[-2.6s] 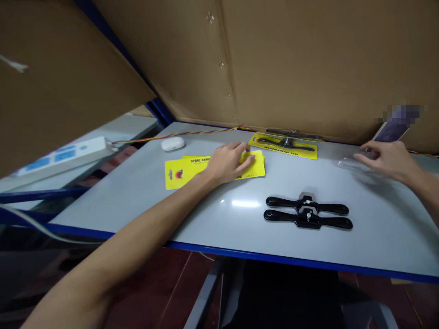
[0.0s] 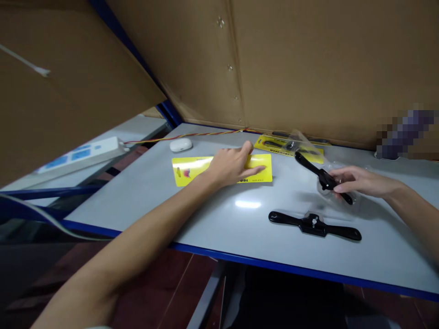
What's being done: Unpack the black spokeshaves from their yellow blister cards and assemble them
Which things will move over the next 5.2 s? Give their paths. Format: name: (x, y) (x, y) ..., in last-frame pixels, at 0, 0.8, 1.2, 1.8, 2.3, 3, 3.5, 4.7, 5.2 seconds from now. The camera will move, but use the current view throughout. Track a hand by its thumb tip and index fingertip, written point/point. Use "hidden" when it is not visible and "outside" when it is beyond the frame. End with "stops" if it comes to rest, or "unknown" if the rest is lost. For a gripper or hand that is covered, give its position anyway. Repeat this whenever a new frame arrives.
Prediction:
black spokeshave: (326, 180) (334, 188) (333, 189) (337, 185) (338, 189) (312, 185) (330, 182) hidden (289, 144)
yellow backing card: (223, 170) (253, 166) (248, 170) (243, 171) (247, 175) (248, 171) hidden (298, 150) (286, 150)
clear plastic blister: (327, 175) (335, 193) (336, 194) (336, 192) (338, 195) (316, 192) (334, 189) hidden (289, 144)
left hand: (264, 166)/(248, 154) (280, 191)/(274, 177) (279, 192)/(287, 163) (279, 191)/(284, 158) (279, 196)/(288, 164) (275, 179)/(285, 162) unknown
right hand: (332, 191)/(327, 191) (334, 192)/(327, 189) (335, 192)/(329, 191) (336, 183)/(331, 187) (339, 186)/(332, 191) (318, 188)/(313, 187) (331, 172)/(320, 181) (305, 159)/(298, 152) (313, 151)/(300, 142)

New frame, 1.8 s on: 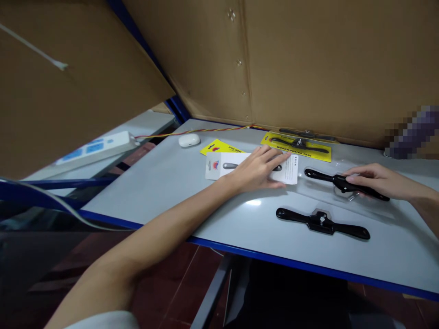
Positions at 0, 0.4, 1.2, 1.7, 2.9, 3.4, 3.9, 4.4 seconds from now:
black spokeshave: (344, 184) (345, 188) (320, 183) (341, 181) hidden (297, 141) (303, 163) (303, 163)
yellow backing card: (252, 167) (255, 171) (257, 167) hidden (308, 147) (294, 147) (302, 166) (302, 166)
clear plastic blister: (345, 190) (346, 193) (325, 189) (344, 187) hidden (297, 141) (303, 163) (303, 163)
clear plastic blister: (386, 178) (386, 178) (386, 178) (386, 178) (386, 178) (386, 178) (379, 177) (372, 177)
left hand: (286, 188)/(292, 155) (286, 193)/(295, 161) (283, 176)/(293, 159) unknown
right hand: (344, 181)/(338, 185) (347, 185)/(339, 190) (326, 185)/(320, 185) (341, 170)/(327, 179) (313, 156)/(305, 149) (320, 149)/(307, 139) (353, 173)/(351, 152) (382, 185)/(381, 171)

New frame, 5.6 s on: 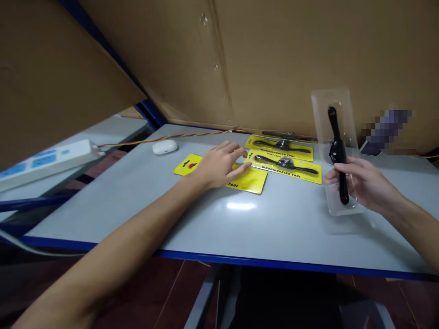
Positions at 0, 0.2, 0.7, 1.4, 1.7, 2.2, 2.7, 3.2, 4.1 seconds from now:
black spokeshave: (338, 154) (332, 166) (334, 196) (328, 195) (328, 196) (327, 194) (324, 196) (307, 203) (291, 196)
yellow backing card: (221, 174) (226, 174) (241, 160) (238, 179) (241, 182) (237, 182) (238, 182) (249, 188) (259, 190)
clear plastic blister: (337, 153) (331, 165) (337, 200) (335, 203) (335, 205) (330, 202) (327, 204) (312, 211) (300, 204)
left hand: (250, 166)/(245, 163) (255, 180)/(246, 168) (243, 164)/(232, 164) (273, 200)/(278, 167) (276, 205)/(282, 175) (279, 198)/(278, 171) (278, 198)/(279, 173) (286, 201)/(292, 179) (297, 196)/(301, 159)
right hand: (331, 165)/(333, 169) (330, 174)/(327, 174) (326, 192)/(323, 193) (321, 183)/(322, 194) (323, 185)/(322, 196) (322, 182)/(321, 193) (319, 185)/(316, 193) (305, 194)/(298, 190) (285, 174)/(279, 180)

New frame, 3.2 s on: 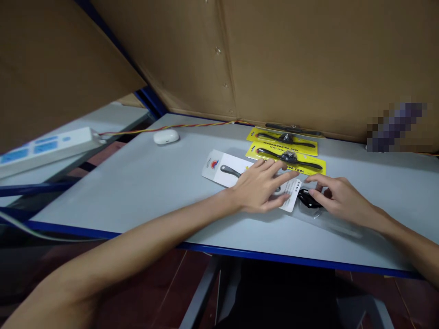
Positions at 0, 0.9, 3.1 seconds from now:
black spokeshave: (310, 198) (294, 191) (292, 139)
yellow backing card: (251, 181) (262, 183) (289, 144)
clear plastic blister: (316, 207) (301, 199) (292, 139)
left hand: (288, 196)/(295, 173) (300, 191)/(306, 153) unknown
right hand: (309, 190)/(301, 185) (288, 168)/(282, 174) (315, 158)/(303, 153)

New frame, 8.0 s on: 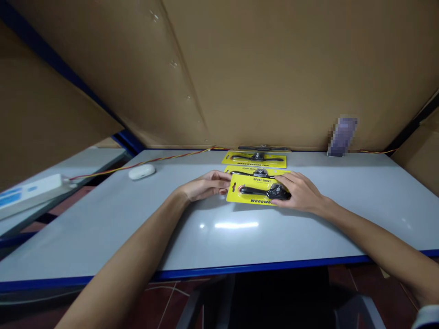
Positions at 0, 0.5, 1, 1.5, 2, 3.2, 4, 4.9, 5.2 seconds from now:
black spokeshave: (260, 174) (260, 174) (260, 174) (260, 174) (260, 174) (263, 175) (287, 167) (279, 173) (278, 173)
yellow backing card: (257, 174) (257, 174) (257, 174) (257, 174) (257, 174) (261, 179) (276, 167) (266, 172) (261, 170)
yellow backing card: (268, 191) (267, 193) (225, 184) (199, 178) (196, 179) (181, 194) stops
clear plastic blister: (260, 174) (260, 174) (260, 174) (260, 174) (260, 174) (263, 175) (285, 167) (277, 173) (276, 174)
clear plastic blister: (275, 192) (274, 195) (274, 191) (312, 150) (334, 172) stops
right hand: (271, 201)/(273, 181) (268, 202)/(269, 181) (270, 198)/(272, 181) (320, 161)/(321, 150) (305, 162)/(305, 164) (290, 180)/(282, 177) (285, 175)/(283, 162) (278, 182)/(275, 169) (277, 181)/(274, 169)

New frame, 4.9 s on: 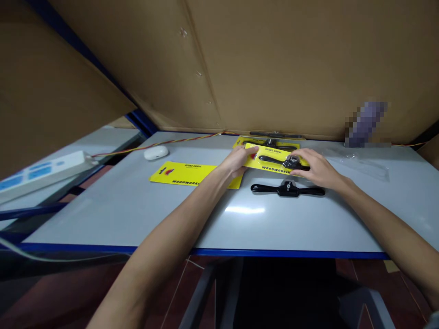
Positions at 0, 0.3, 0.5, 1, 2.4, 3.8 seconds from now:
black spokeshave: (292, 163) (291, 163) (293, 166) (299, 170) (297, 171) (290, 181)
yellow backing card: (280, 161) (274, 158) (258, 158) (253, 165) (206, 172) (196, 174)
clear plastic blister: (292, 163) (291, 163) (293, 166) (297, 170) hidden (358, 160)
left hand: (262, 150)/(262, 150) (252, 137)/(252, 147) (234, 137)/(231, 145) (242, 142)/(243, 142) (239, 158)/(233, 164) (241, 161)/(234, 168)

